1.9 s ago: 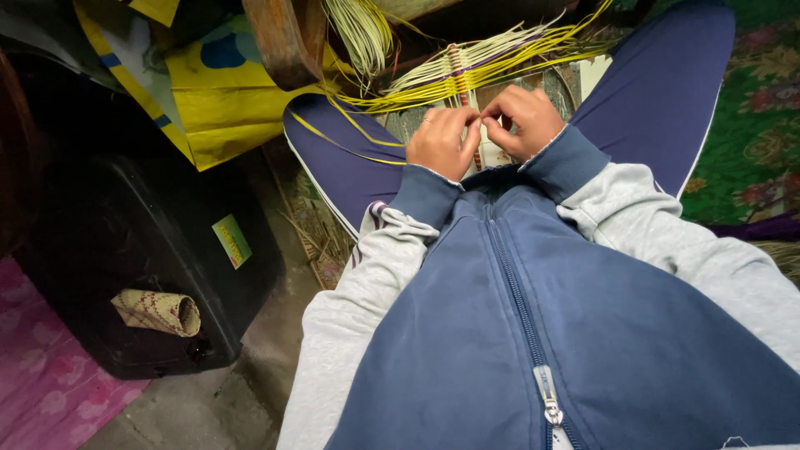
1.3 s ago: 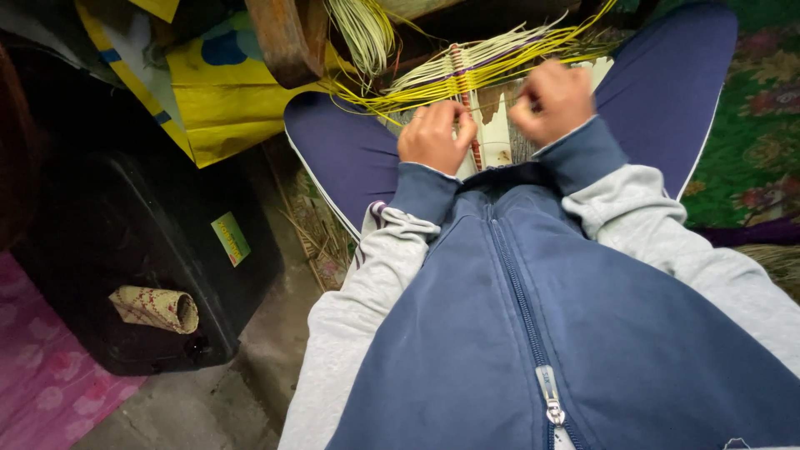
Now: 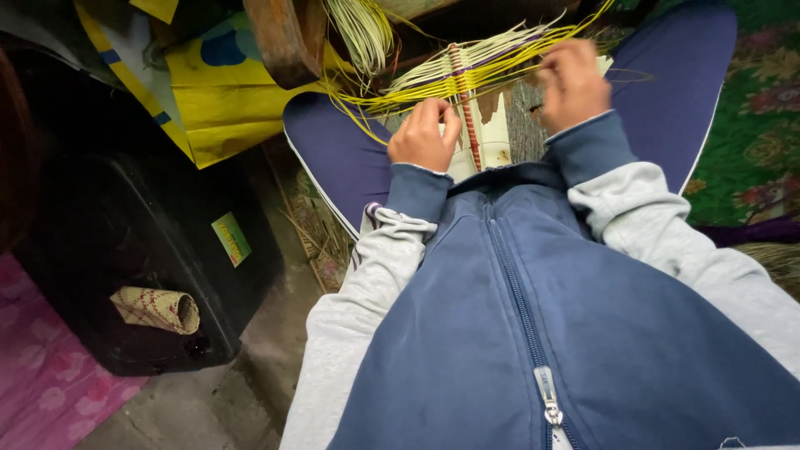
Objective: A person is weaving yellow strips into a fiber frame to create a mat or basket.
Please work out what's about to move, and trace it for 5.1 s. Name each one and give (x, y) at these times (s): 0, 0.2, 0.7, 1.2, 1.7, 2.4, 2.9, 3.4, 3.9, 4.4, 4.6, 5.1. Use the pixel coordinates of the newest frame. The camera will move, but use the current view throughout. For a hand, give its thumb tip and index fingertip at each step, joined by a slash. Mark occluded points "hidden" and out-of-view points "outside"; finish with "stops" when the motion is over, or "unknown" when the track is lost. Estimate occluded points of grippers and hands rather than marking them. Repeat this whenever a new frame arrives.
thin yellow strip: (500, 89) (504, 87) (535, 85) (526, 85) (547, 87) (573, 55) (589, 79) (608, 71) (575, 84) (585, 90) (592, 87) (595, 88)
left hand: (444, 110)/(442, 112) (445, 113)/(444, 111) (463, 115)/(461, 110) (455, 116)/(454, 112) (465, 116)/(462, 112) (454, 119)/(454, 115) (446, 115)/(444, 115) (451, 124)/(447, 124) (459, 121)/(457, 123) (444, 117)/(441, 120) (439, 118)/(452, 109) (456, 105)/(466, 108)
right hand: (553, 72)/(546, 71) (550, 71)/(556, 41) (483, 108)/(485, 103) (567, 67)/(568, 42) (486, 112)/(486, 106) (493, 110)/(486, 84) (509, 98)/(513, 97) (522, 98)/(519, 58) (483, 115)/(485, 112) (499, 105)/(503, 103) (506, 97)/(511, 99) (499, 97)/(501, 98)

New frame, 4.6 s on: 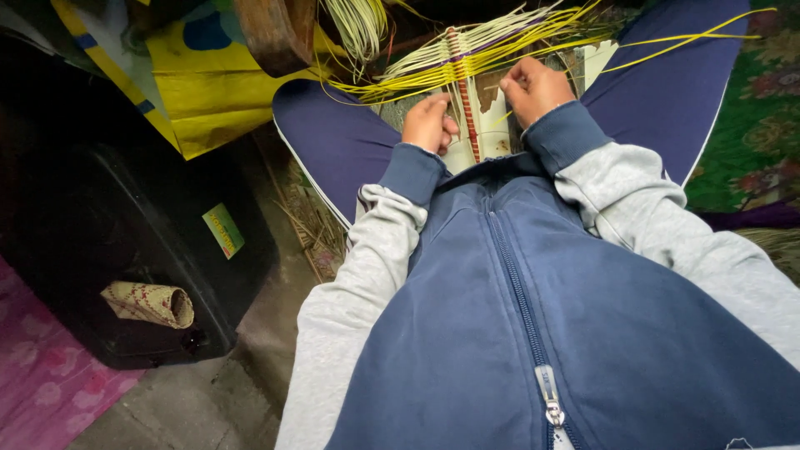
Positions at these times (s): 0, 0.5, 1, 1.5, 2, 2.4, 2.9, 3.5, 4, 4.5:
thin yellow strip: (598, 72) (601, 74) (601, 73) (604, 70) (491, 110) (492, 107) (487, 111) (483, 111) stops
left hand: (438, 104)/(451, 95) (455, 91)/(465, 93) (456, 89)/(465, 92) (456, 88)/(462, 93) (458, 92)/(469, 92) (459, 99)/(465, 93) (451, 95)/(465, 93) (445, 98)/(458, 93) (445, 102)/(452, 98) (430, 74)/(431, 101)
right hand: (507, 83)/(513, 84) (500, 82)/(503, 84) (500, 81)/(504, 82) (503, 81)/(508, 82) (495, 84)/(499, 83) (499, 84)/(501, 82) (494, 85)/(497, 82) stops

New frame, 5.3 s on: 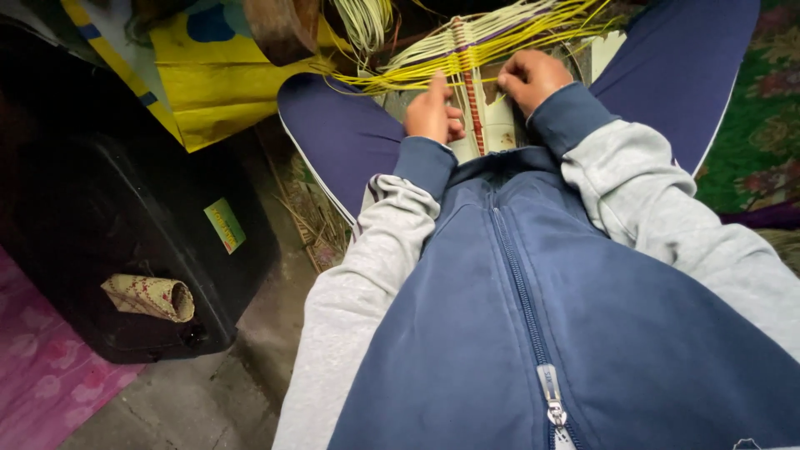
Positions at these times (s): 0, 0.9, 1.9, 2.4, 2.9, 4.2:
thin yellow strip: (482, 82) (480, 107) (477, 80) (468, 82) stops
left hand: (434, 72)/(453, 93) (449, 84)/(456, 92) (443, 80)/(453, 88) (418, 86)/(424, 96) (441, 84)/(449, 93) (442, 88)/(446, 94)
right hand: (505, 80)/(509, 78) (490, 83)/(491, 78) (492, 81)/(493, 77) (493, 81)/(496, 79) (489, 82)/(492, 78) (496, 78)/(498, 77)

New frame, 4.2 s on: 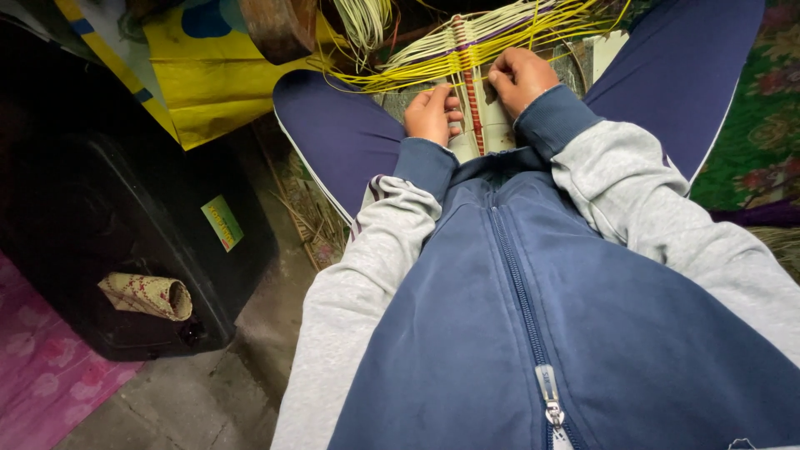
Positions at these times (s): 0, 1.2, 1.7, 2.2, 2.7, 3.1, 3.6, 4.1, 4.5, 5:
bundle of cream and yellow strips: (364, 16) (364, 16) (364, 16) (364, 16) (364, 16) outside outside outside stops
left hand: (442, 86)/(447, 92) (439, 81)/(458, 84) (444, 82)/(456, 76) (448, 72)/(455, 79) (391, 25)/(390, 22) outside outside outside stops
right hand: (497, 76)/(499, 75) (503, 61)/(520, 28) (488, 75)/(482, 76) (482, 64)/(482, 78) (505, 76)/(502, 85) (520, 98)/(521, 98) (472, 25)/(471, 19) (417, 8)/(412, 1) outside outside

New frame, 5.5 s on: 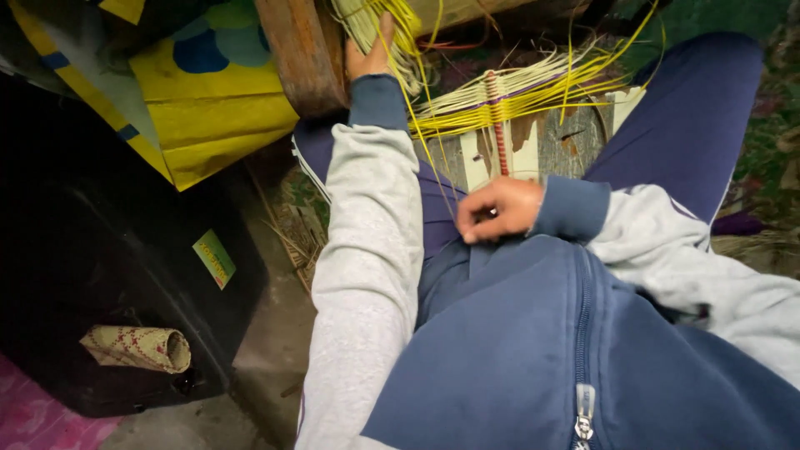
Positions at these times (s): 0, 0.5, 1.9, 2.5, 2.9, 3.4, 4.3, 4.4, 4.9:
thin yellow strip: (431, 156) (483, 143) (605, 62) (626, 126) (554, 84) (603, 48) (527, 96) stops
bundle of cream and yellow strips: (372, 20) (349, 28) stops
left hand: (386, 21)/(373, 24) (419, 104)/(415, 112) (344, 75)/(347, 61) (492, 108)/(484, 108) (421, 91)/(421, 92) (423, 92)/(426, 93) (442, 94)/(441, 89) (442, 94)/(439, 87) (435, 94)/(430, 84)
right hand: (474, 240)/(473, 240) (493, 156)/(493, 151) outside (509, 125)/(510, 115) (562, 95)/(561, 93) (693, 37)/(700, 33) (548, 98)/(549, 93) stops

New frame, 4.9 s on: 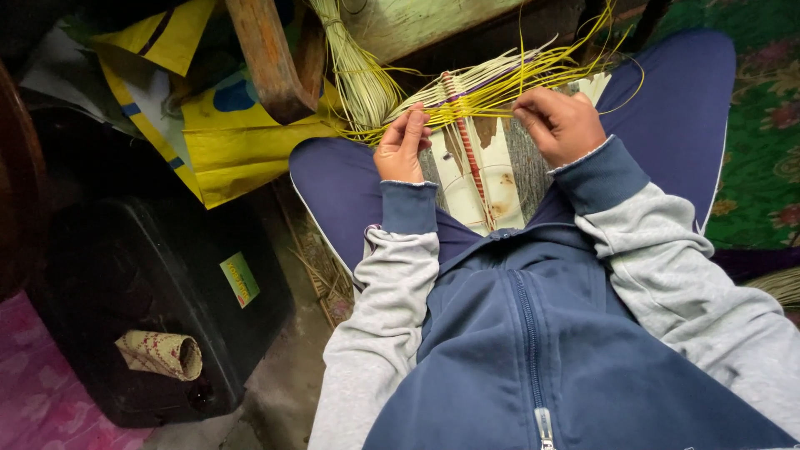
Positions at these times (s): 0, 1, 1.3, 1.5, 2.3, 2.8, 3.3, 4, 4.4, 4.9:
thin yellow strip: (500, 112) (576, 126) (568, 138) (573, 130) (601, 100) (577, 113) (573, 124) (576, 108) (573, 111) (569, 114)
left hand: (419, 115)/(415, 107) (464, 128)/(460, 119) (464, 125)/(459, 123) (453, 122)/(450, 120) (406, 124)/(407, 124) (456, 128)/(452, 117) (451, 128)/(452, 123) (437, 128)/(432, 115) (470, 133)/(463, 114) (441, 131)/(436, 128)
right hand: (516, 111)/(517, 106) (479, 123)/(480, 121) (470, 124)/(475, 124) (471, 121)/(478, 121) (489, 115)/(492, 79) (473, 119)/(473, 117) (471, 123)/(475, 124) (486, 115)/(486, 116) (481, 117)/(482, 117) (475, 123)/(475, 123)

